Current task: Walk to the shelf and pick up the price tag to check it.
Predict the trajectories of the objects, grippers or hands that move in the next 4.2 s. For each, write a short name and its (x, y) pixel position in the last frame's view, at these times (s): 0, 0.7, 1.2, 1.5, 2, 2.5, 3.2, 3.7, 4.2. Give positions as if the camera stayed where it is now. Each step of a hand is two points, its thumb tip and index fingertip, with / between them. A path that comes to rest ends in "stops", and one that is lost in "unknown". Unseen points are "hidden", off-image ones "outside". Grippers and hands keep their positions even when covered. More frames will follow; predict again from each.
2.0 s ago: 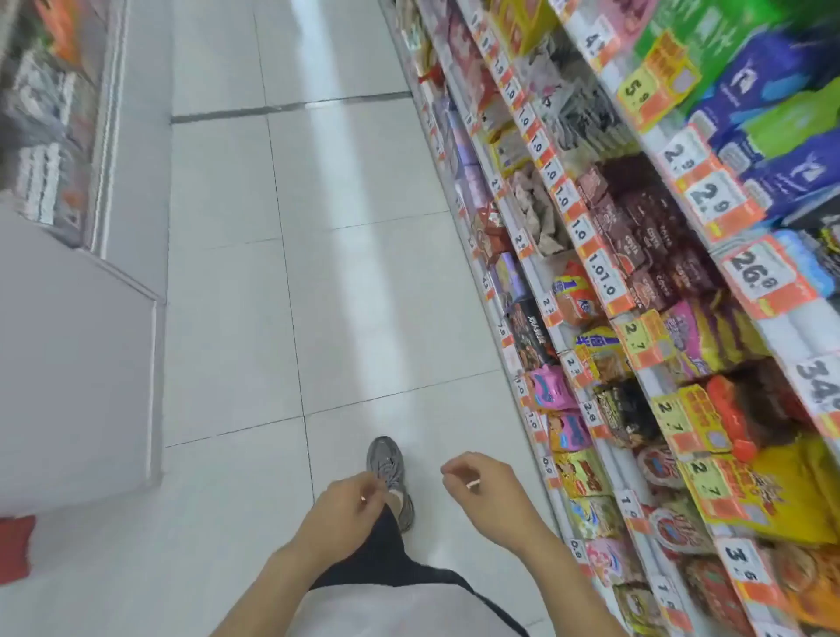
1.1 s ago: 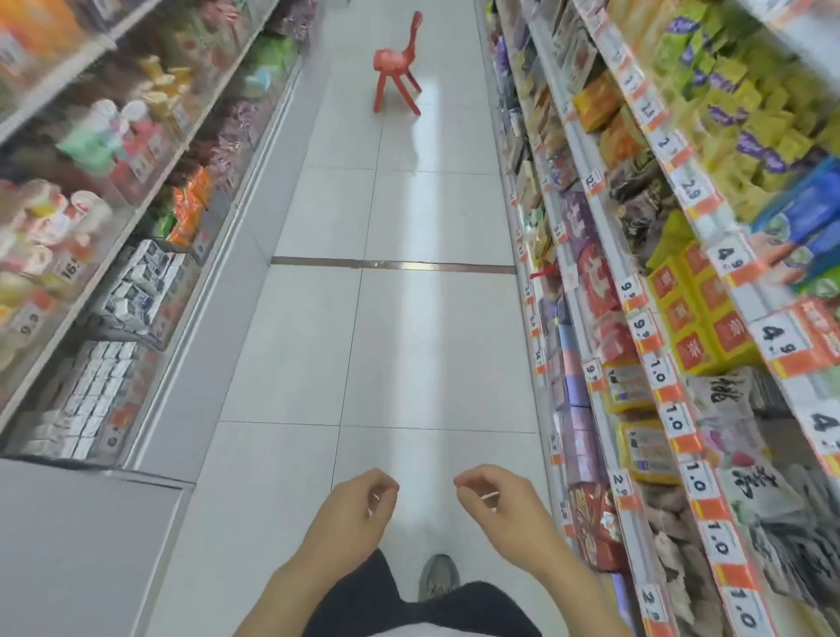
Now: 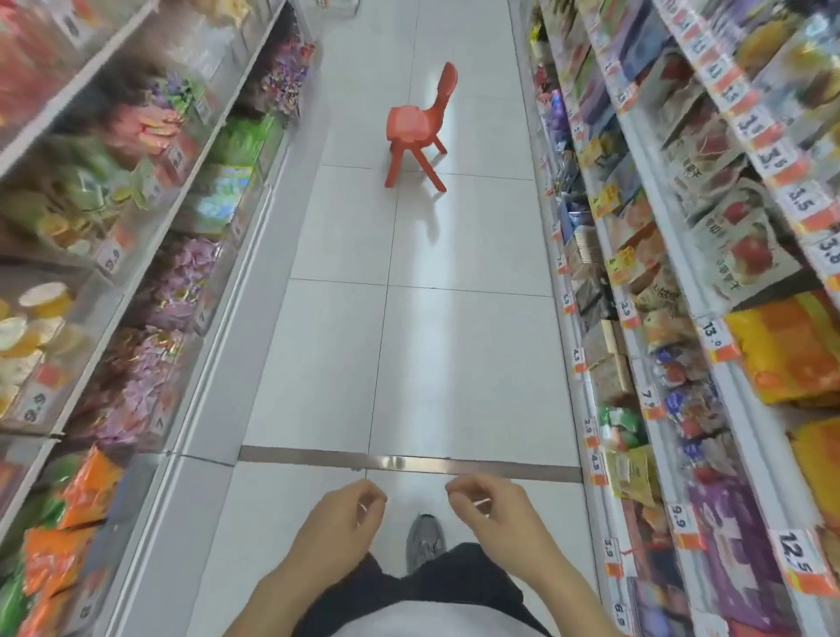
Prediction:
left hand: (383, 499)/(390, 503) (348, 132)/(353, 138) (346, 37)/(350, 41) (327, 4)/(329, 8) outside outside (295, 78)/(291, 83) (292, 80)/(286, 83) (284, 73)/(287, 74)
right hand: (456, 496)/(446, 494) (392, 140)/(388, 140) (379, 31)/(375, 32) outside outside outside (300, 74)/(288, 69) (293, 80)/(285, 80) (285, 67)/(288, 72)

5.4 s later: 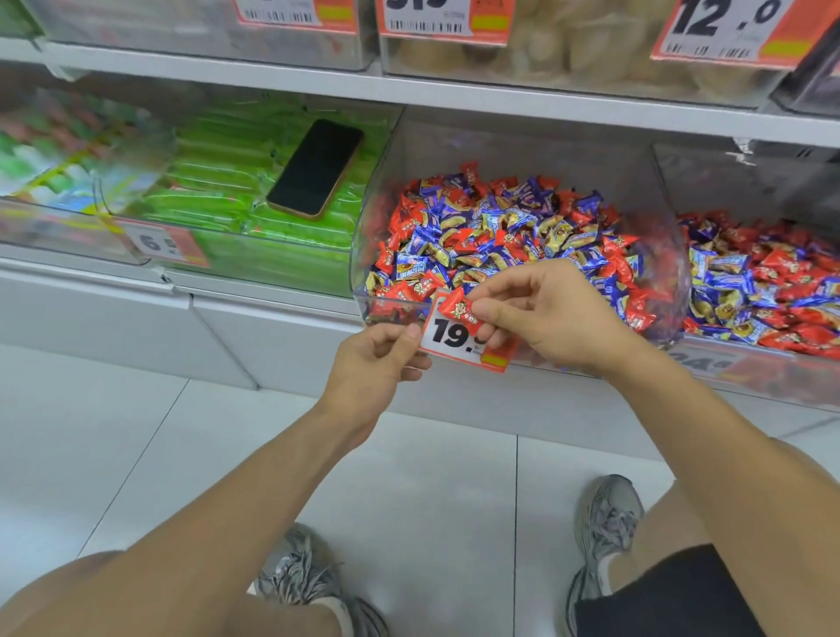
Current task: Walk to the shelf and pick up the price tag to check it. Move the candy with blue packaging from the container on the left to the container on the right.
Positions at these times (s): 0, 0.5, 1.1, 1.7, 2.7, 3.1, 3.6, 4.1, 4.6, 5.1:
24.8 price tag: (715, 361) (715, 361) (715, 361) (715, 361) (715, 361) (746, 367) (747, 376) (736, 369) stops
red wrapped candy: (458, 309) (494, 290) hidden hidden hidden hidden hidden hidden hidden hidden
blue wrapped candy: hidden hidden hidden (551, 264) (803, 373) (799, 350) (809, 331) hidden hidden hidden
left hand: (415, 329)/(423, 341) (417, 339)/(426, 345) (481, 303)/(470, 310) (477, 295)/(472, 274) (697, 391)/(666, 372) (697, 370)/(685, 372) (691, 387)/(696, 394) (693, 396)/(699, 403) (518, 308)/(516, 261) (483, 276)/(488, 272)
right hand: (473, 307)/(469, 306) (506, 283)/(499, 280) (536, 251)/(529, 246) (560, 253)/(551, 264) (794, 396)/(813, 386) (824, 352)/(813, 371) (813, 325)/(807, 330) (784, 286)/(779, 260) (635, 239)/(615, 210) (497, 291)/(500, 271)

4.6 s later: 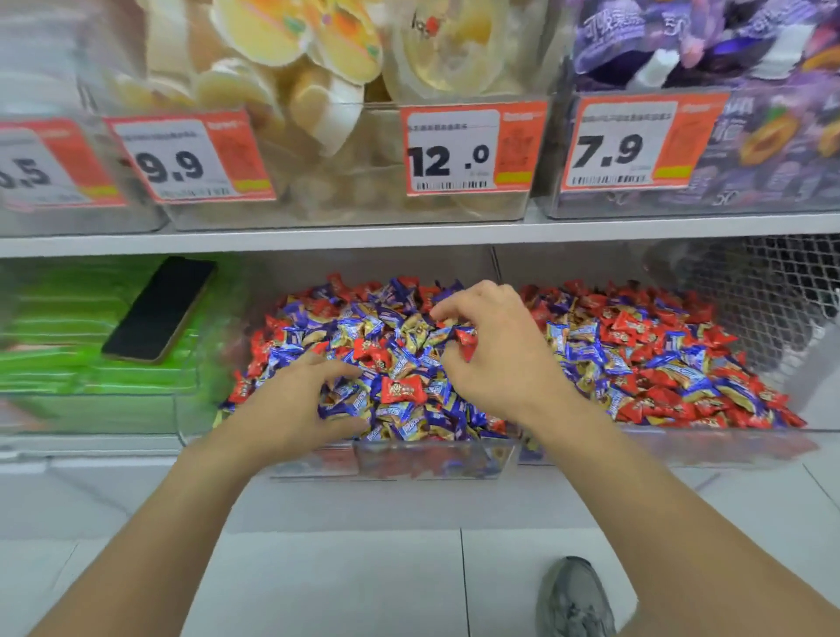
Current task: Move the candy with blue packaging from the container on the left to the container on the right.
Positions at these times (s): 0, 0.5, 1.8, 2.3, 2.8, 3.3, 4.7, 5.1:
handful of blue candies: hidden hidden (317, 400) (321, 360) (513, 325) hidden hidden hidden
handful of blue candies: hidden hidden (364, 376) (414, 323) (634, 328) hidden hidden hidden
left hand: (367, 424)/(365, 371) (332, 394)/(335, 390) (339, 423)/(333, 394) (336, 343)/(341, 352) (535, 315)/(533, 320) (538, 324)/(573, 298) (420, 391)/(393, 352) (389, 390)/(386, 356)
right hand: (454, 342)/(432, 316) (345, 409)/(353, 383) (347, 397)/(349, 362) (396, 320)/(396, 345) (610, 338)/(629, 333) (625, 324)/(614, 300) (444, 358)/(416, 342) (394, 408)/(381, 350)

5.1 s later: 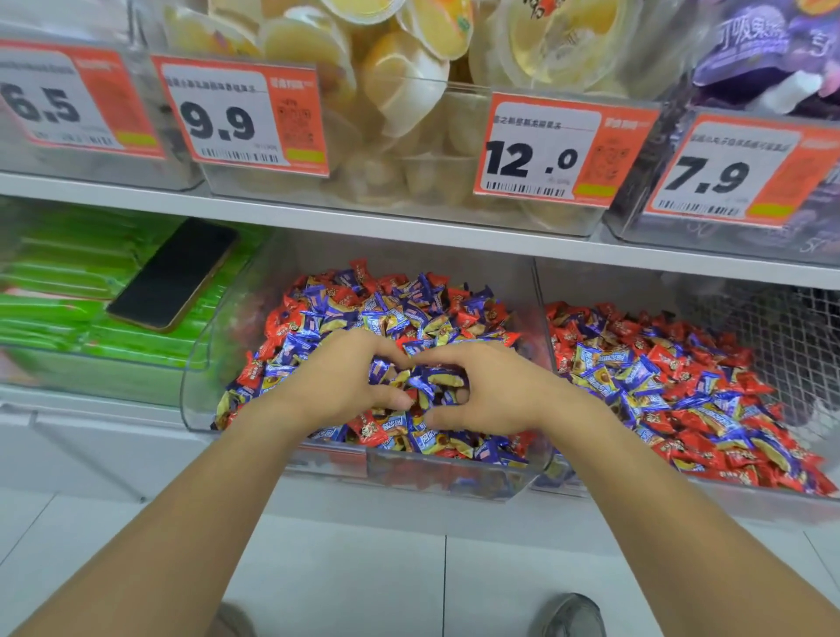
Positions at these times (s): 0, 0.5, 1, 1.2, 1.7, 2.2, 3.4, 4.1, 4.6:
handful of blue candies: (385, 372) (407, 346) (413, 381) (404, 386) (388, 334) (633, 339) hidden hidden hidden
handful of blue candies: (444, 382) (456, 352) (453, 389) (444, 390) (475, 328) (692, 357) hidden hidden hidden
handful of blue candies: hidden hidden hidden hidden hidden hidden (382, 382) (385, 411) (354, 376)
handful of blue candies: hidden hidden hidden hidden hidden hidden (453, 397) (462, 394) (434, 389)
left hand: (414, 398)/(412, 359) (404, 346)/(425, 315) (430, 404)/(435, 370) (404, 392)/(417, 368) (398, 339)/(392, 355) (657, 337)/(642, 321) (403, 395)/(411, 381) (395, 443)/(408, 394) (364, 396)/(375, 360)
right hand: (419, 419)/(409, 353) (449, 355)/(434, 341) (437, 414)/(428, 380) (422, 420)/(420, 386) (465, 326)/(459, 318) (652, 375)/(661, 324) (428, 422)/(433, 391) (465, 416)/(452, 374) (427, 406)/(403, 402)

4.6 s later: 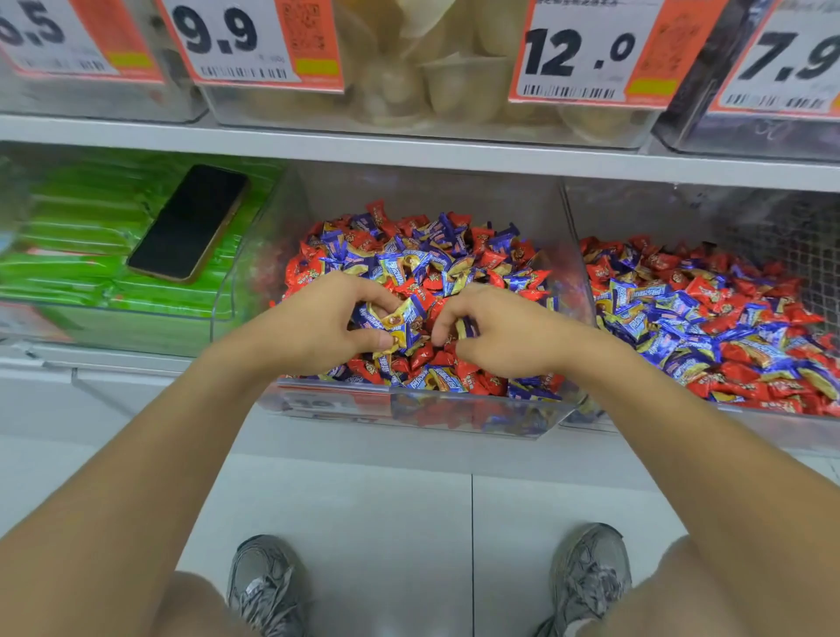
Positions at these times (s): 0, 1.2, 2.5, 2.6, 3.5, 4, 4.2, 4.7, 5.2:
handful of blue candies: (381, 319) (688, 285) hidden hidden hidden hidden hidden hidden hidden
handful of blue candies: (463, 330) (738, 271) hidden hidden hidden hidden hidden hidden hidden
handful of blue candies: hidden hidden hidden hidden (313, 321) (316, 347) (308, 336) (357, 271) (664, 274)
handful of blue candies: hidden hidden hidden hidden (384, 336) (385, 324) (379, 316) (414, 275) (764, 282)
left hand: (393, 339)/(401, 303) (714, 317)/(707, 233) (341, 374)/(346, 322) (355, 371)/(354, 322) (311, 320)/(336, 322) (338, 371)/(333, 362) (330, 352)/(326, 356) (376, 266)/(383, 270) (688, 280)/(691, 257)
right hand: (457, 347)/(432, 344) (699, 272)/(696, 244) (391, 352)/(384, 331) (399, 346)/(391, 332) (365, 353)/(371, 330) (361, 333)/(363, 326) (357, 326)/(356, 316) (370, 260)/(391, 292) (708, 279)/(721, 251)

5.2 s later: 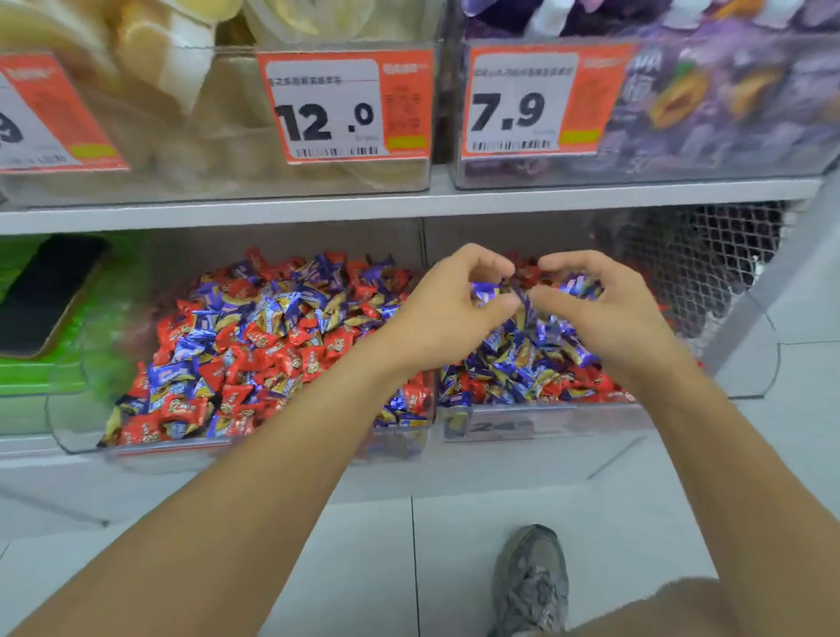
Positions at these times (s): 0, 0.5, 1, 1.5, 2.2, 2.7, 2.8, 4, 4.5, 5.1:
handful of blue candies: hidden hidden hidden hidden (200, 296) (181, 305) (193, 307) (217, 303) (433, 282) hidden
handful of blue candies: hidden hidden hidden hidden (322, 295) (332, 289) (338, 279) (330, 287) (551, 285) hidden
left hand: (509, 296)/(509, 274) (310, 358)/(303, 304) (233, 327)/(236, 329) (291, 343)/(285, 293) (201, 284)/(218, 273) (192, 269)/(208, 310) (226, 280)/(219, 305) (239, 293)/(246, 289) (458, 286)/(458, 270) (355, 347)/(352, 332)
right hand: (530, 292)/(538, 266) (382, 324)/(369, 305) (314, 333)/(304, 272) (312, 300)/(316, 281) (327, 301)/(312, 282) (305, 286)/(334, 293) (314, 278)/(335, 285) (298, 305)/(318, 293) (513, 296)/(517, 277) (443, 296)/(427, 281)

